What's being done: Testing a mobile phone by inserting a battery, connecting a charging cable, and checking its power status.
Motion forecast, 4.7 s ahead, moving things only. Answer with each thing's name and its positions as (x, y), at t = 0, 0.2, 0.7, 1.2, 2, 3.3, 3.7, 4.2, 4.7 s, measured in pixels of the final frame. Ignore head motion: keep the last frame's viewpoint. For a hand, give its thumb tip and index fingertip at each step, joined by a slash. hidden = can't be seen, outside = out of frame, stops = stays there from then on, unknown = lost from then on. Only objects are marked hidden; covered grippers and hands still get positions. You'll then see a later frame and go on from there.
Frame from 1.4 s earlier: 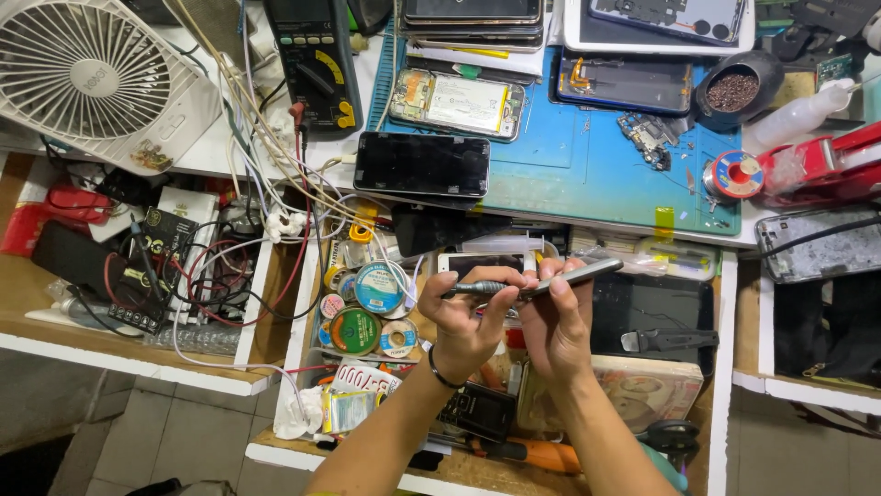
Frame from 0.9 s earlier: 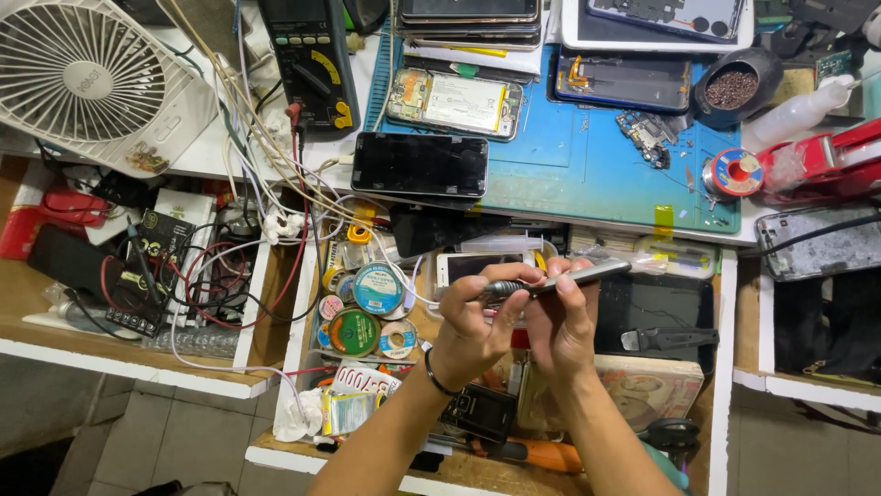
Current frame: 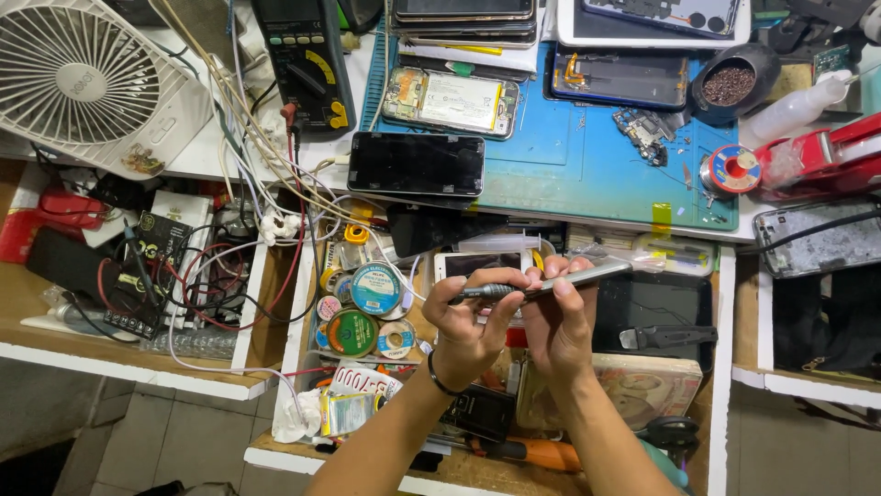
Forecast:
small black precision screwdriver: (491, 291) (493, 291) (490, 292) (513, 288) (510, 297) (506, 294) stops
left hand: (520, 295)/(464, 271) (520, 296)/(466, 272) (518, 298)/(464, 276) (531, 298)/(504, 282) (528, 303)/(491, 281) (523, 299)/(481, 276) (523, 300)/(479, 277) (522, 299)/(479, 277) (520, 304)/(483, 285)

